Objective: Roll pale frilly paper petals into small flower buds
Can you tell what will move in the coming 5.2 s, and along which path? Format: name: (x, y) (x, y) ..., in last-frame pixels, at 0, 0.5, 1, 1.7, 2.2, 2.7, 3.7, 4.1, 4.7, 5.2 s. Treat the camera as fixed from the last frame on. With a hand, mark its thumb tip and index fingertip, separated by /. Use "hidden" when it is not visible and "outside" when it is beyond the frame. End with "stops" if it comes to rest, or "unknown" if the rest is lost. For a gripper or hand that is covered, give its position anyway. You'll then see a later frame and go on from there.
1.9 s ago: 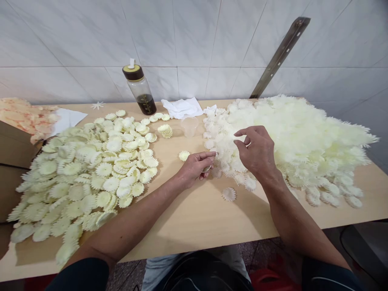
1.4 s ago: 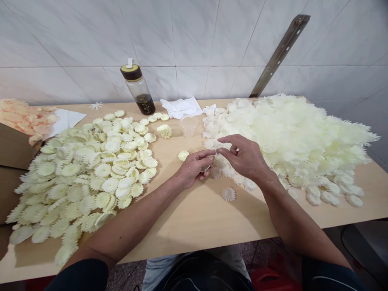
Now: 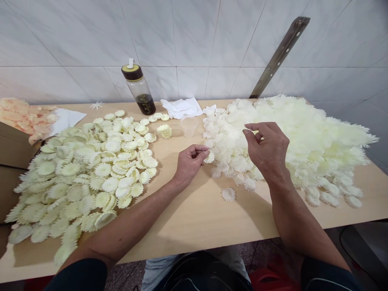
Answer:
left hand: (211, 151)/(208, 150) (209, 149)/(206, 150) (208, 147)/(206, 150) (209, 148)/(208, 152) (213, 151)/(210, 156) (211, 149)/(210, 155) (216, 153)/(215, 156) (214, 154)/(212, 156) (218, 157)/(212, 157) (218, 156)/(212, 155)
right hand: (246, 131)/(244, 128) (208, 155)/(211, 154) (213, 152)/(214, 156) (219, 152)/(213, 152) (216, 154)/(215, 146) (215, 149)/(216, 150) (226, 140)/(232, 143) (222, 145)/(226, 139) (234, 143)/(233, 140) (243, 136)/(242, 135)

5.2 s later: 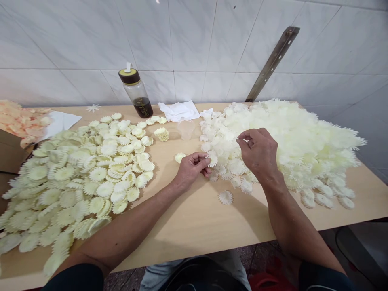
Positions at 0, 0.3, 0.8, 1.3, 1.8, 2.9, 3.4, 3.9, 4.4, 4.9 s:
small stack of pale frilly petals: (212, 159) (212, 159) (208, 158) (208, 157) (209, 156) (209, 155) (208, 151) (208, 153) (211, 158) (208, 160)
left hand: (214, 159)/(209, 158) (214, 159)/(208, 159) (209, 156)/(206, 158) (207, 155)/(206, 153) (208, 153)/(207, 156) (207, 152)/(206, 160) (206, 148)/(205, 156) (207, 150)/(207, 156) (213, 158)/(211, 161) (211, 154)/(204, 165)
right hand: (240, 139)/(238, 138) (243, 135)/(240, 135) (206, 157)/(210, 156) (210, 155)/(211, 160) (212, 154)/(208, 158) (213, 151)/(210, 157) (219, 146)/(213, 150) (224, 142)/(225, 143) (224, 146)/(227, 146) (224, 147)/(224, 149)

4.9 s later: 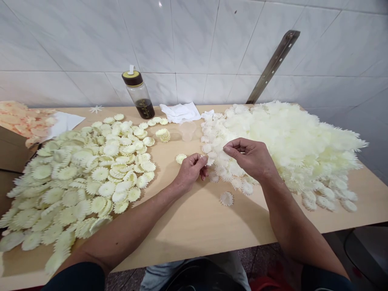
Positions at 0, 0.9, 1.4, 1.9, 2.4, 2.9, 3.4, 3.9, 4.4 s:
right hand: (224, 148)/(225, 150) (242, 141)/(238, 132) (213, 154)/(212, 154) (211, 157)/(213, 162) (209, 157)/(213, 162) (214, 154)/(217, 164) (212, 153)/(216, 163) (214, 152)/(213, 148) (210, 156)/(208, 155)

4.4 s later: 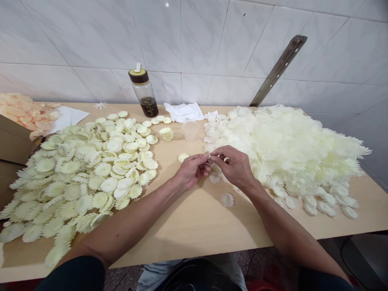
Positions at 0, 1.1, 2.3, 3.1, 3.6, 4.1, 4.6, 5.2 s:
right hand: (213, 157)/(211, 156) (215, 156)/(212, 156) (214, 158)/(217, 157) (217, 153)/(221, 164) (215, 154)/(216, 162) (216, 154)/(218, 159) (215, 155)/(216, 154) (212, 158)/(213, 160)

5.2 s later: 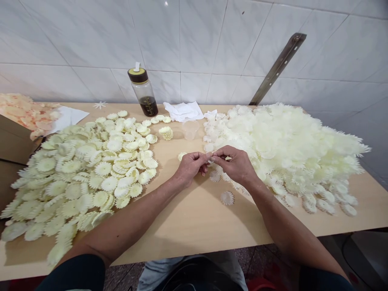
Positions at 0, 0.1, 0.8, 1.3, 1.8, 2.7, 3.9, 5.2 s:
round yellowish petal stack: (182, 156) (182, 156) (182, 156) (182, 156) (182, 156) (182, 156) (191, 144) (191, 150)
left hand: (214, 152)/(208, 164) (214, 153)/(208, 163) (213, 152)/(210, 161) (214, 155)/(210, 158) (216, 156)/(212, 163) (235, 205)/(235, 194) (195, 143)/(197, 140) (192, 148)/(192, 144)
right hand: (212, 157)/(212, 158) (213, 156)/(214, 158) (235, 140)/(234, 141) (237, 142)/(232, 140) (214, 155)/(214, 154) (237, 141)/(236, 139) (210, 163)/(206, 163) (197, 172)/(191, 173)

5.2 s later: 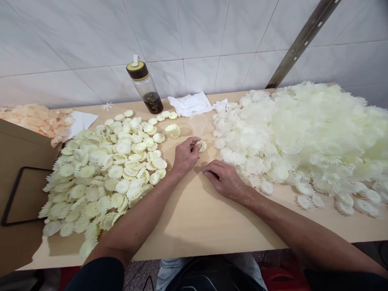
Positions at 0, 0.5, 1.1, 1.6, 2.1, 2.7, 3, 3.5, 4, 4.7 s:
round yellowish petal stack: (201, 145) (203, 147) (202, 146) (206, 143) (205, 149) (207, 148) (208, 153) (209, 152) (204, 160) (204, 165)
left hand: (201, 145)/(201, 141) (202, 146)/(200, 148) (200, 143)/(201, 145) (198, 142)/(201, 146) (202, 141)/(202, 148) (205, 141)/(202, 147) (208, 146)/(202, 153) (200, 149)/(199, 155) (162, 173)/(164, 161) (161, 157)/(157, 161)
right hand: (208, 171)/(202, 172) (208, 170)/(203, 170) (209, 163)/(205, 163) (203, 155)/(209, 137) (202, 151)/(204, 143) (204, 148)/(206, 143) (201, 152)/(200, 147) (202, 151)/(201, 151) (199, 163)/(198, 153) (199, 168)/(197, 159)

